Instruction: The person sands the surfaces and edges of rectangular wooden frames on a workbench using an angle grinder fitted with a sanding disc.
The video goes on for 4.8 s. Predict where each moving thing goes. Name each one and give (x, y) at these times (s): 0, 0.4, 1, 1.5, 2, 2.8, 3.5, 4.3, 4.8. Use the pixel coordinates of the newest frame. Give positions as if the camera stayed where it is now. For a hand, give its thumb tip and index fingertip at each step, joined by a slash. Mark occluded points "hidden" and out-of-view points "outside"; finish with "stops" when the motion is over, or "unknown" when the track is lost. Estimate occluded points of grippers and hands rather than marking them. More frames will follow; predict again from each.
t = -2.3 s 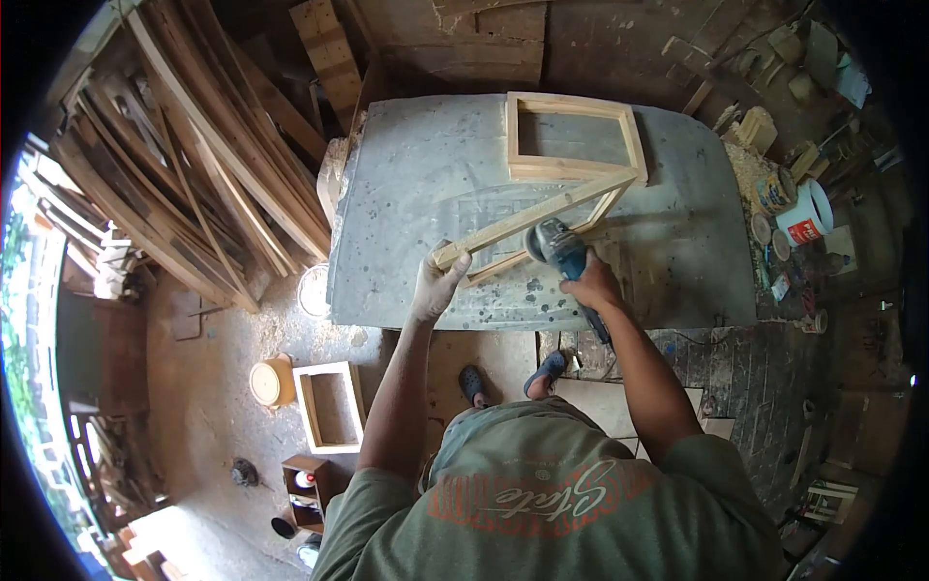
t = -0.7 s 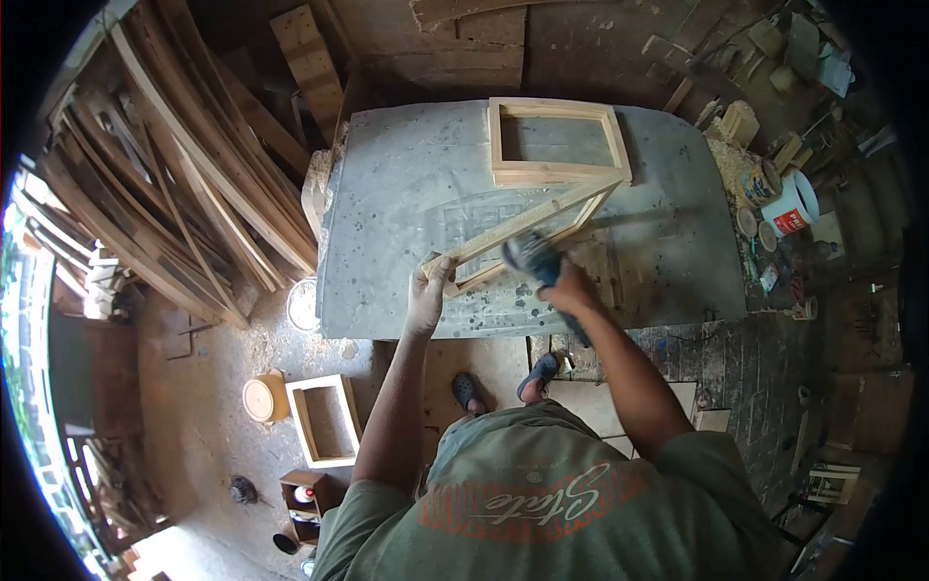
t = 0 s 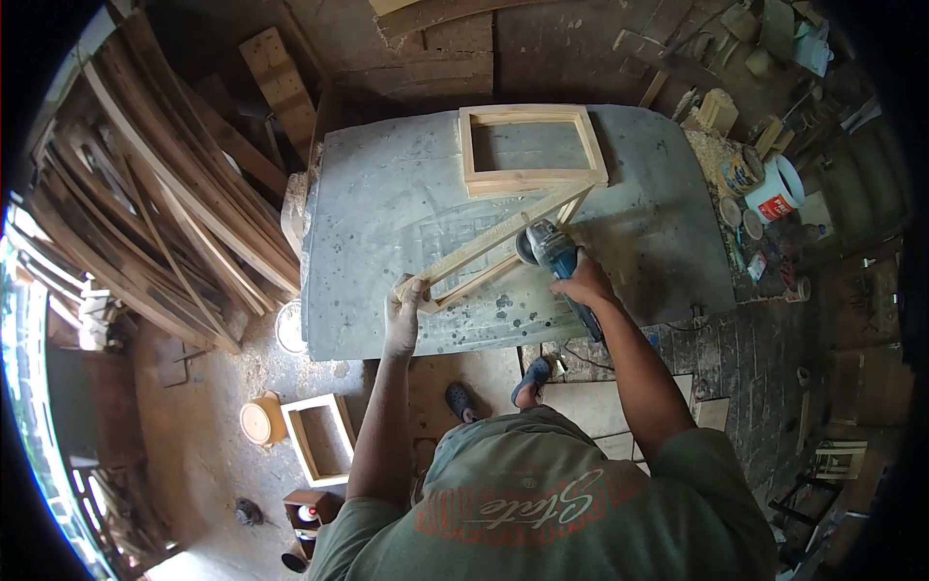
blue angle grinder with sanding disc: (560, 259) (514, 283) (643, 309) (512, 319) (499, 313) (483, 329) (591, 274) (559, 292) (655, 237)
rectangular wooden frame: (501, 244) (498, 246) (495, 260) (511, 252) (512, 252) (494, 266) (489, 271) (485, 277) (509, 258)
left hand: (419, 280)/(429, 291) (420, 279)/(429, 292) (438, 294)/(432, 302) (440, 296)/(431, 300) (444, 298)/(435, 289) (448, 304)/(434, 292) (436, 288)/(433, 304) stops
right hand: (556, 286)/(576, 252) (517, 315)/(530, 277) (633, 358)/(646, 301) (529, 360)/(520, 287) (517, 354)/(504, 280) (504, 367)/(489, 294) (599, 317)/(599, 253) (569, 333)/(574, 271) (652, 281)/(661, 236)

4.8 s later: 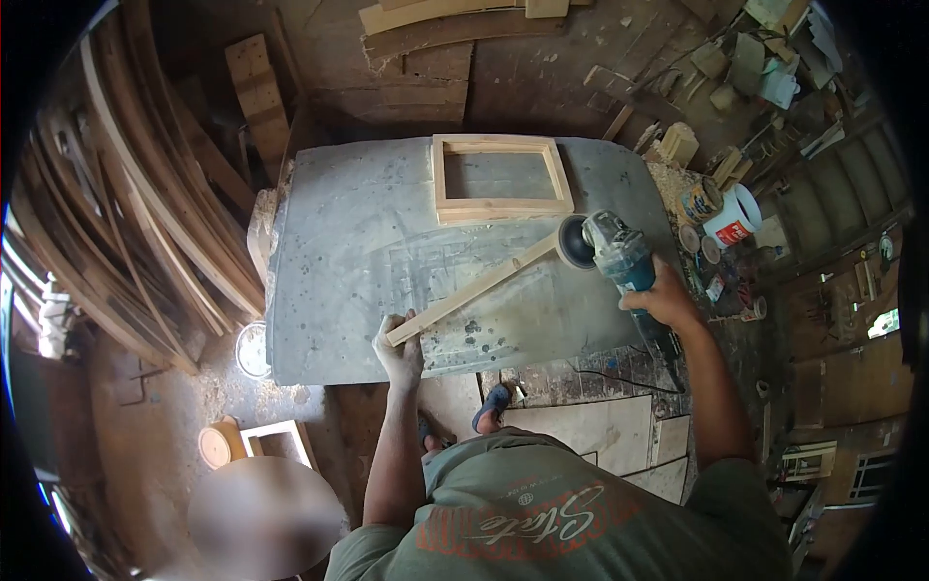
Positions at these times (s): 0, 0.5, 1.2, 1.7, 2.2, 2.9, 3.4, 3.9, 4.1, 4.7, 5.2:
blue angle grinder with sanding disc: (627, 263) (589, 286) (555, 310) (593, 279) (477, 346) (594, 270) (659, 326) (611, 349) (593, 345) (476, 310) (485, 299)
rectangular wooden frame: (486, 283) (485, 294) (468, 301) (477, 293) (486, 284) (471, 289) (480, 267) (484, 258) (480, 268) (468, 259) (466, 260)
left hand: (412, 312)/(410, 331) (415, 316)/(413, 337) (413, 316)/(412, 334) (411, 313)/(409, 332) (417, 322)/(414, 329) (410, 318)/(409, 324) (419, 311)/(407, 301) (499, 242)/(481, 227) (451, 269)/(435, 254) (440, 282)/(431, 274) (438, 278)/(432, 272)
right hand: (624, 303)/(632, 262) (595, 325)/(603, 275) (574, 353)/(581, 301) (597, 320)/(604, 270) (505, 387)/(500, 322) (603, 309)/(606, 260) (647, 346)/(652, 328) (603, 371)/(609, 350) (585, 370)/(587, 344) (488, 343)/(492, 299) (491, 330)/(500, 290)

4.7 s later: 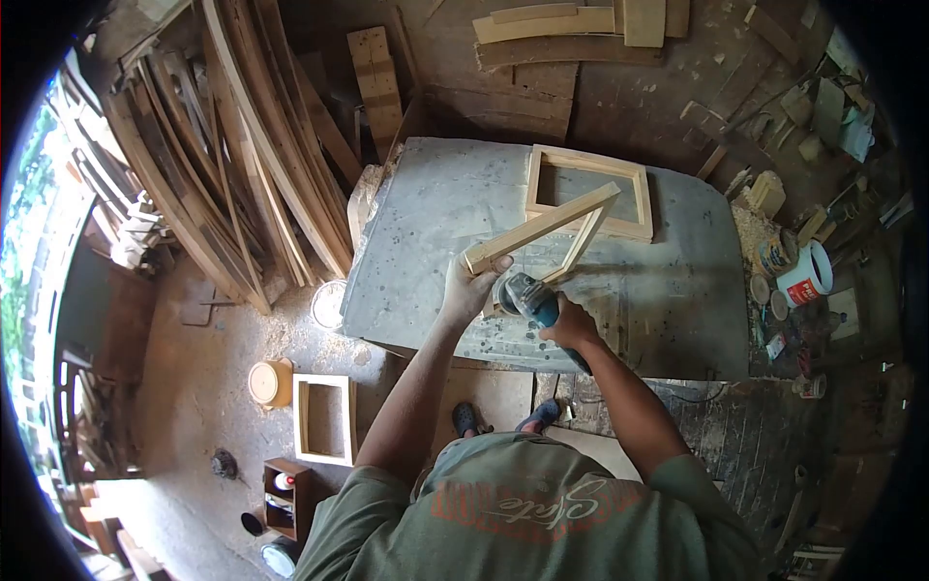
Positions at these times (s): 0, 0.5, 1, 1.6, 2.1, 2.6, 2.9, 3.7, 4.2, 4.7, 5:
blue angle grinder with sanding disc: (540, 305) (551, 297) (527, 304) (561, 298) (562, 294) (570, 330) (668, 349) (555, 307) (550, 309) (541, 314) (559, 304)
left hand: (509, 260)/(504, 255) (508, 257)/(504, 253) (509, 258)/(504, 254) (507, 252)/(501, 261) (506, 253)/(500, 262) (506, 247)/(499, 257) (498, 255)/(490, 255) (507, 286)/(499, 263) (509, 289)/(499, 266) (509, 301)/(506, 267) (505, 281)/(498, 267)
right hand: (543, 337)/(558, 299) (550, 325)/(567, 293) (531, 333)/(548, 298) (557, 326)/(577, 294) (561, 322)/(580, 291) (566, 359)/(582, 323) (651, 374)/(667, 341) (565, 352)/(570, 279) (561, 354)/(563, 282) (555, 361)/(555, 282) (571, 353)/(575, 277)

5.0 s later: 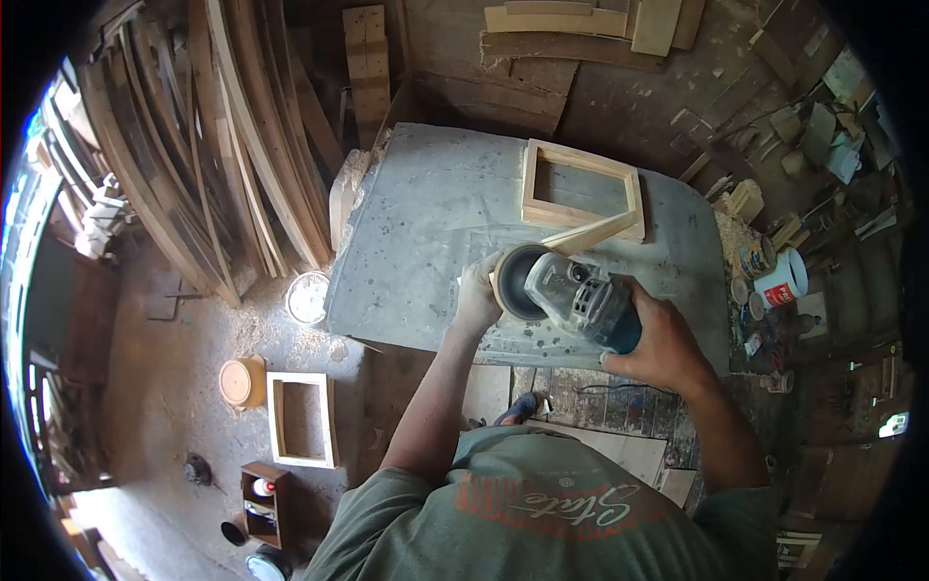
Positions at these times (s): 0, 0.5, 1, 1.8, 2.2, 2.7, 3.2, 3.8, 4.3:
blue angle grinder with sanding disc: (598, 308) (654, 285) (601, 307) (664, 296) (679, 288) (683, 286) (684, 283) (661, 302) (628, 300)
rectangular wooden frame: (569, 243) (554, 251) (576, 246) (555, 250) (554, 258) (556, 262) (554, 266) (555, 261) (544, 254)
left hand: (527, 280)/(520, 266) (524, 273)/(514, 277) (522, 276)/(518, 273) (528, 282)/(509, 280) (532, 286)/(515, 288) (532, 289)/(515, 292) (528, 296)/(512, 296) (527, 290)/(512, 292) (522, 287)/(515, 279)
right hand: (610, 357)/(614, 281) (656, 329)/(663, 270) (616, 353)/(625, 286) (663, 338)/(678, 286) (671, 328)/(687, 277) (675, 323)/(690, 276) (676, 321)/(691, 275) (660, 344)/(677, 290) (635, 343)/(644, 280)

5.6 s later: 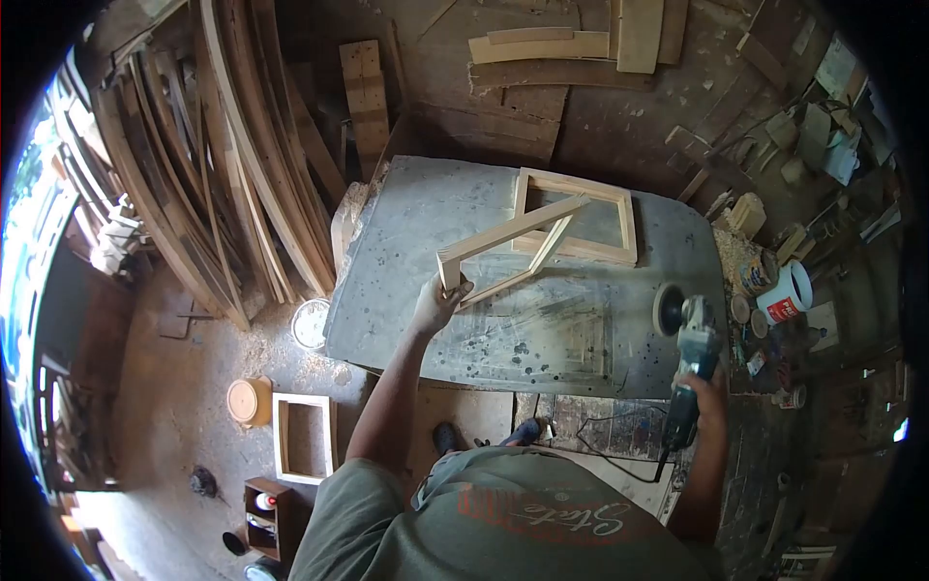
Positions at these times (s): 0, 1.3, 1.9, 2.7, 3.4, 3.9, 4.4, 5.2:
blue angle grinder with sanding disc: (695, 359) (666, 414) (657, 414) (664, 366) (633, 324) (647, 342) (639, 343) (639, 344)
rectangular wooden frame: (505, 254) (525, 328) (522, 330) (528, 326) (528, 326) (528, 326) (521, 329) (285, 411)
left hand: (473, 287)/(463, 284) (481, 384)/(477, 368) (463, 329)/(448, 322) (644, 412)/(659, 370) (623, 365)/(617, 354) (637, 374)/(631, 357) (532, 383)/(529, 363) (315, 432)/(306, 423)
right hand: (682, 378)/(692, 357) (652, 431)/(660, 414) (643, 431)/(654, 416) (670, 358)/(659, 356) (656, 334)/(641, 331) (654, 374)/(641, 377) (638, 385)/(632, 389) (611, 369)/(629, 371)

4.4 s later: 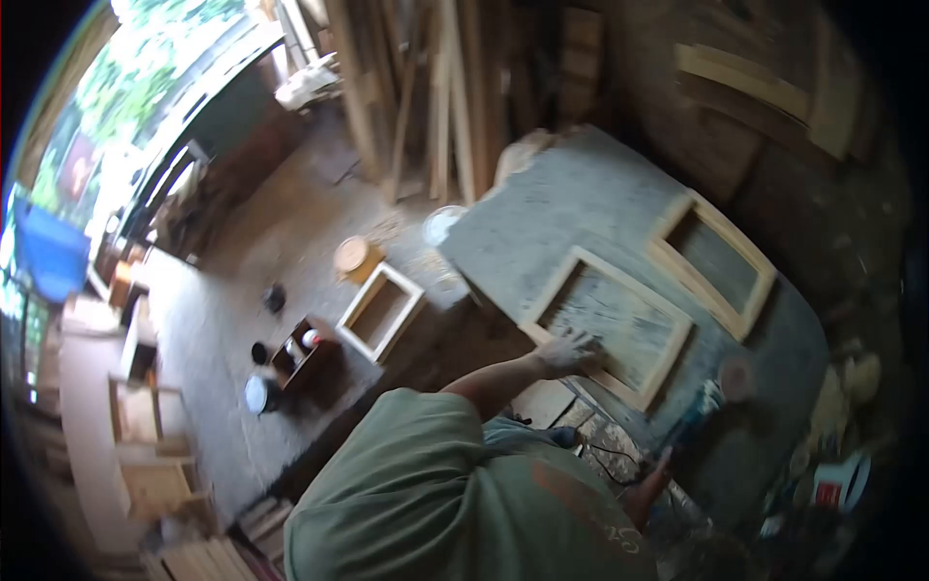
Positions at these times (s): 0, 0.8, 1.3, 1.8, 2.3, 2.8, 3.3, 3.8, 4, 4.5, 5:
blue angle grinder with sanding disc: (697, 414) (696, 412) (715, 397) (707, 404) (712, 415) (701, 410) (702, 406) (693, 410) (698, 409) (697, 408) (704, 405)
rectangular wooden frame: (608, 325) (377, 271) (371, 301) (374, 306) (382, 307) stops
rectangular wooden frame: (713, 264) (713, 264) (713, 264) (713, 264) (713, 264) (713, 264) (718, 267) (622, 301) (624, 308) (614, 303) (614, 303)
left hand: (585, 376)/(595, 358) (387, 298)/(385, 287) (383, 310)/(380, 304) (387, 320)/(378, 310) (417, 324)/(409, 310) (623, 276)/(633, 260) (682, 270)/(687, 262) (565, 328)/(575, 320) (571, 339)/(581, 326) (621, 397)/(645, 365) (654, 451)/(683, 403)
right hand: (668, 451)/(661, 453) (657, 418)/(671, 434) (673, 413)/(691, 428) (676, 418)/(701, 432) (688, 433)/(714, 438) (690, 399)/(711, 416) (690, 403)/(710, 416) (684, 403)/(698, 416) (691, 400)/(705, 409) (695, 402)/(693, 403) (706, 402)/(690, 399)

